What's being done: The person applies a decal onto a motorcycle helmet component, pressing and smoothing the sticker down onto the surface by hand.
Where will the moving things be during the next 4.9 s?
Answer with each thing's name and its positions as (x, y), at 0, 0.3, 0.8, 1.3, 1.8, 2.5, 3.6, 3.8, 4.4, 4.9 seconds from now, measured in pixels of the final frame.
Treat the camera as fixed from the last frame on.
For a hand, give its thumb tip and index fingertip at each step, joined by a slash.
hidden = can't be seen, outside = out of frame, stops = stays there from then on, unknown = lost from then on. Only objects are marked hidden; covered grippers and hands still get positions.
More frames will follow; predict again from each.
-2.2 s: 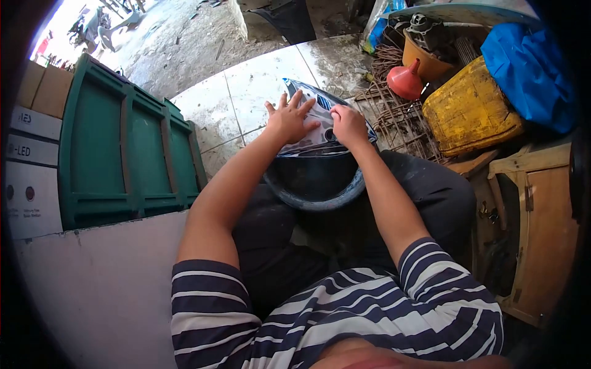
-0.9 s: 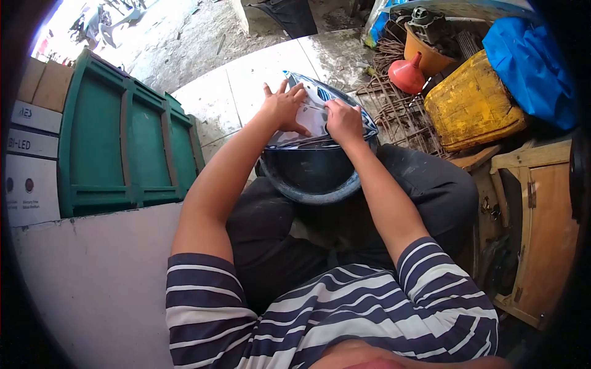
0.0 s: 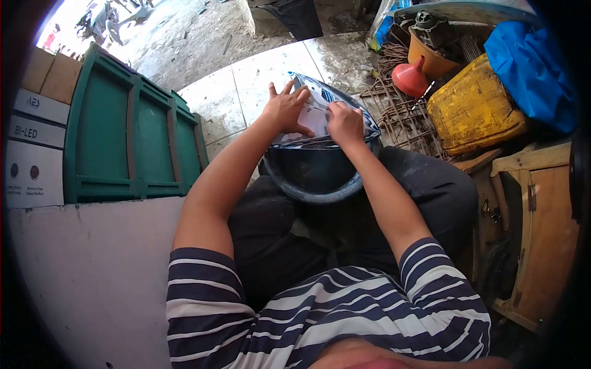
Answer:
small pale pink cloth: (329, 112) (329, 113) (342, 114) (337, 120) (342, 119) (346, 110) (337, 118) (345, 106) (341, 116) (346, 110)
right hand: (333, 109)/(332, 109) (333, 114)/(332, 114) (340, 115)/(339, 115) (341, 118)/(339, 116) (342, 117)/(341, 116) (345, 108)/(345, 109) (337, 117)/(338, 117) (344, 107)/(345, 109) (341, 117)/(341, 116) (346, 111)/(346, 109)

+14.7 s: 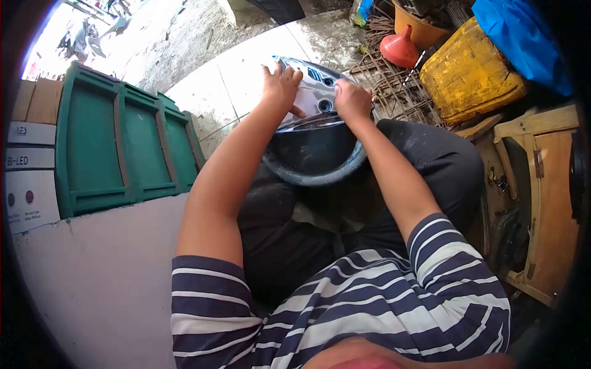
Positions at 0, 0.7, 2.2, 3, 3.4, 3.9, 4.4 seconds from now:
small pale pink cloth: (338, 89) (336, 92) (331, 95) (334, 88) (329, 97) (332, 89) (333, 86)
right hand: (341, 86)/(339, 88) (337, 90)/(336, 91) (331, 92)/(332, 92) (336, 89)/(334, 92) (328, 94)/(329, 95) (335, 88)/(333, 91) (335, 84)/(334, 87)

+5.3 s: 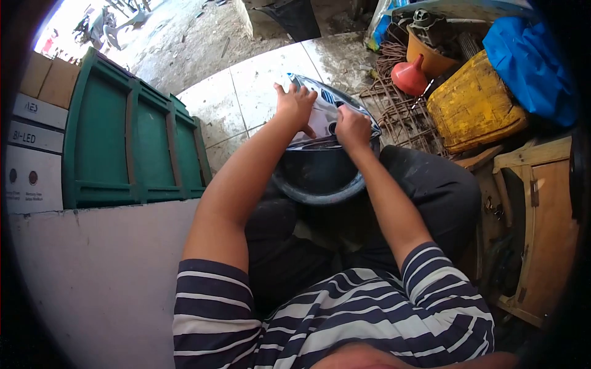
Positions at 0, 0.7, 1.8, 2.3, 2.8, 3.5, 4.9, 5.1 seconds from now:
small pale pink cloth: (340, 113) (343, 110) (351, 114) (337, 109) (350, 116) (337, 111) (327, 112) (349, 117)
left hand: (310, 137)/(311, 95) (311, 140)/(310, 96) (299, 139)/(311, 98) stops
right hand: (339, 112)/(339, 113) (341, 106)/(339, 106) (353, 112)/(353, 113) (339, 107)/(338, 106) (346, 111)/(345, 111) (334, 109)/(333, 108) (328, 114)/(327, 114) (345, 113)/(342, 113)

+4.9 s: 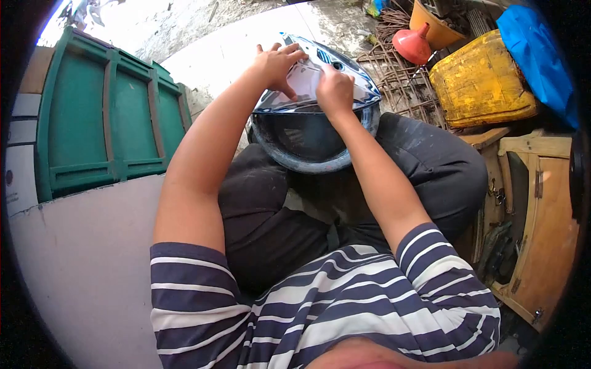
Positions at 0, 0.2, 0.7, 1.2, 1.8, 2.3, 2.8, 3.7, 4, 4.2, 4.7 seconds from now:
small pale pink cloth: (323, 73) (347, 79) (326, 68) (336, 71) (329, 66) (328, 68) (346, 74) (326, 66) (330, 69) (330, 70) (321, 67)
right hand: (324, 74)/(323, 74) (343, 75)/(339, 74) (327, 66)/(326, 68) (337, 71)/(335, 71) (328, 64)/(329, 65) (326, 65)/(326, 66) (343, 70)/(342, 68) (325, 65)/(324, 64) (328, 68)/(326, 64) (329, 68)/(326, 65) (322, 67)/(319, 67)

